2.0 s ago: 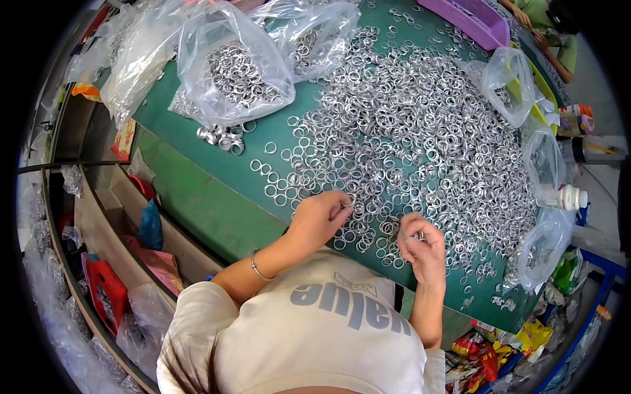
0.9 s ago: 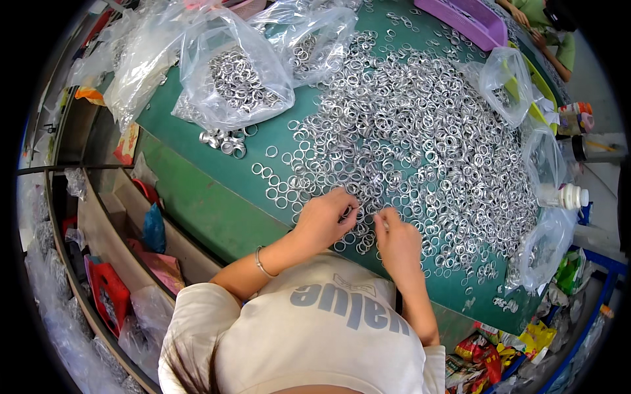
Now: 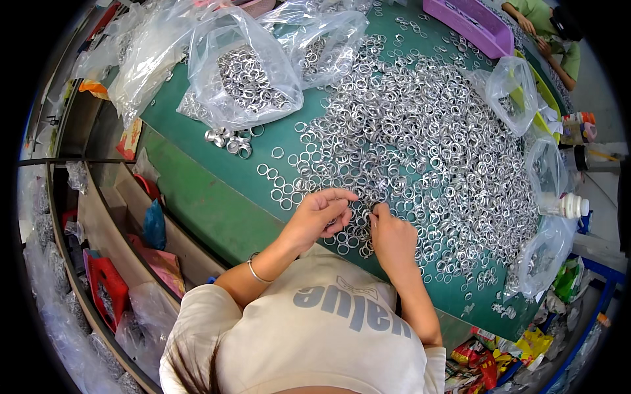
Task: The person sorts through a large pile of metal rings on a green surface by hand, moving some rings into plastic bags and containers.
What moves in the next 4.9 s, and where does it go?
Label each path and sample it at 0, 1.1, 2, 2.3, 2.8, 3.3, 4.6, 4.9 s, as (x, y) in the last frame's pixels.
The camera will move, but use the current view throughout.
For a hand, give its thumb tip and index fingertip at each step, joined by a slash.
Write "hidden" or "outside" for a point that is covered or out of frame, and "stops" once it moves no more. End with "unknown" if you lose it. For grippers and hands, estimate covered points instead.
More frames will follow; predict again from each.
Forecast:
handful of silver rings: (343, 230) (357, 241) (360, 238) (358, 232) (312, 181) hidden hidden hidden
left hand: (345, 202)/(356, 199) (363, 206)/(367, 221) (373, 218)/(386, 226) (372, 207)/(382, 215) (317, 153)/(326, 148) (247, 58)/(243, 47) (354, 177)/(364, 168) (355, 180)/(364, 170)
right hand: (371, 218)/(377, 214) (390, 224)/(387, 225) (390, 199)/(393, 195) (390, 213)/(396, 207) (401, 222)/(398, 219) (399, 201)/(400, 193) (500, 289)/(501, 291) (501, 296)/(503, 297)

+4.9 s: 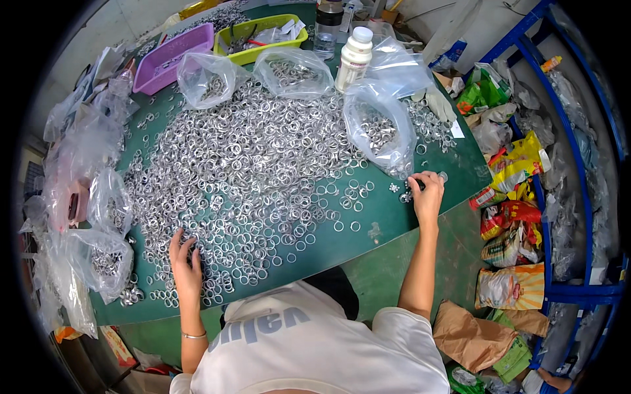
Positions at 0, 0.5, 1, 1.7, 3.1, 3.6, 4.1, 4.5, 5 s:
ornate silver ring: (406, 197) (388, 193) (278, 249) (270, 287) (249, 290) (252, 298) (249, 288) stops
left hand: (194, 252)/(191, 242) (202, 243)/(199, 231) (267, 265)/(264, 248) (247, 298)/(244, 288) (249, 304)/(226, 250) (249, 312)/(233, 261) (241, 305)/(236, 263) (233, 294)/(235, 277) (235, 292)/(237, 282)
right hand: (411, 180)/(415, 178) (388, 195)/(389, 191) (276, 254)/(267, 239) (257, 295)/(261, 286) (244, 293)/(231, 284) (247, 298)/(236, 292) (245, 300)/(230, 288) (239, 290)/(228, 277) (241, 287)/(236, 282)

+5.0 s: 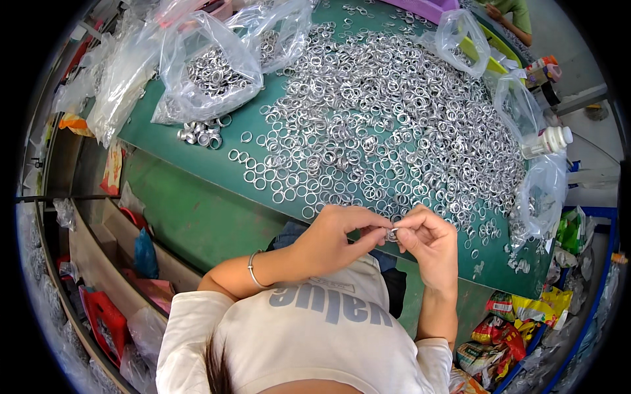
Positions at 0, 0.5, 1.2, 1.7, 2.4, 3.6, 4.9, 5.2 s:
ornate silver ring: (392, 234) (390, 238) (403, 271) (417, 252) (419, 227) (479, 247) hidden hidden
left hand: (378, 233)/(389, 225) (376, 238)/(387, 230) (390, 271)/(399, 267) (405, 253)/(414, 245) (410, 234)/(418, 222) (441, 227)/(444, 225) (372, 196)/(386, 191) (369, 188)/(383, 188)
right hand: (396, 234)/(396, 225) (395, 239)/(396, 234) (407, 272)/(411, 269) (418, 257)/(425, 251) (432, 228)/(423, 224) (482, 248)/(484, 242) (439, 195)/(446, 185) (439, 196)/(443, 191)

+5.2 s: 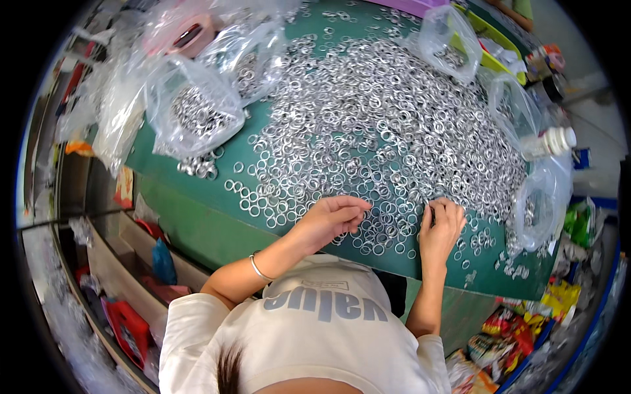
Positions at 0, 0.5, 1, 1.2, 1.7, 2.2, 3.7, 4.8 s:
small bunch of silver rings: hidden hidden (430, 240) (455, 257) (454, 259) hidden hidden hidden
small bunch of silver rings: (365, 223) (372, 226) (379, 229) (387, 222) hidden hidden hidden hidden
left hand: (354, 208)/(368, 206) (387, 237)/(387, 226) (374, 225)/(379, 225) (382, 227)/(399, 225) (416, 229)/(421, 218) (403, 222)/(413, 216) (445, 244)/(448, 237) (469, 229)/(471, 228)
right hand: (429, 208)/(433, 204) (435, 242)/(437, 244) (430, 242)/(435, 244) (465, 253)/(462, 256) (458, 253)/(458, 244) (430, 242)/(436, 240) (461, 253)/(467, 255) (473, 242)/(477, 238)

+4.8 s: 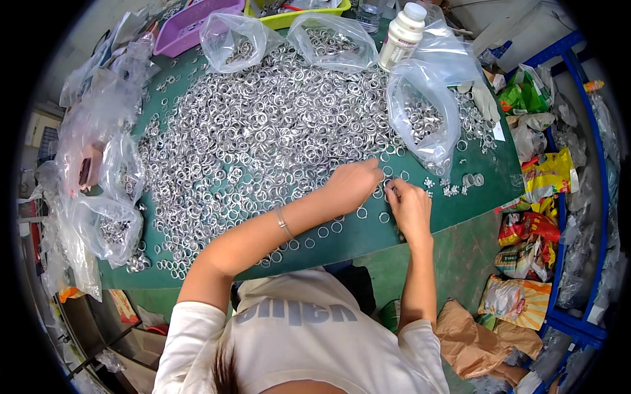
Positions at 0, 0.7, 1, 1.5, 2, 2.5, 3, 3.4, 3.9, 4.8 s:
small bunch of silver rings: hidden (405, 181) (399, 180) (391, 192) hidden hidden hidden (353, 196) hidden hidden
small bunch of silver rings: hidden (326, 174) (314, 188) hidden hidden hidden hidden (285, 206) (270, 220) hidden
left hand: (373, 182)/(376, 179) (345, 169)/(352, 174) (332, 185)/(333, 181) (322, 196)/(323, 188) (309, 222)/(317, 210) (304, 208)/(309, 201) (310, 193)/(308, 185) (291, 208)/(293, 204) (287, 214)/(293, 221) (261, 206)/(263, 202)
right hand: (388, 190)/(391, 184) (395, 177)/(401, 173) (392, 178)/(399, 175) (401, 175)/(392, 178) (346, 198)/(347, 195) (325, 201)/(327, 197) (319, 186)/(328, 185) (340, 195)/(337, 190) (304, 197)/(306, 190) (292, 208)/(288, 197)

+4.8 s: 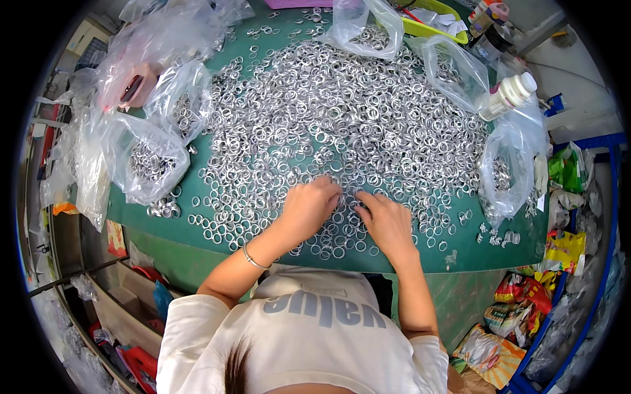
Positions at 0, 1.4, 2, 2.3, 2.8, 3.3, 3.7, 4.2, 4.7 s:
small bunch of silver rings: hidden (385, 216) (373, 240) (349, 221) (331, 208) (324, 212) (349, 197) (338, 200) (351, 210)
small bunch of silver rings: hidden hidden (289, 248) (281, 237) (268, 220) (251, 209) hidden hidden hidden
left hand: (336, 196)/(338, 192) (303, 220)/(307, 210) (301, 229)/(311, 245) (278, 233)/(277, 218) (277, 212)/(280, 202) (262, 208)/(260, 194) (281, 200)/(276, 194) (277, 206)/(279, 201) (296, 220)/(293, 212)
right hand: (364, 208)/(364, 197) (367, 206)/(370, 197) (371, 215)/(358, 226) (324, 216)/(322, 207) (325, 192)/(325, 193) (300, 209)/(303, 210) (359, 175)/(350, 191) (316, 191)/(322, 193) (352, 189)/(350, 200)

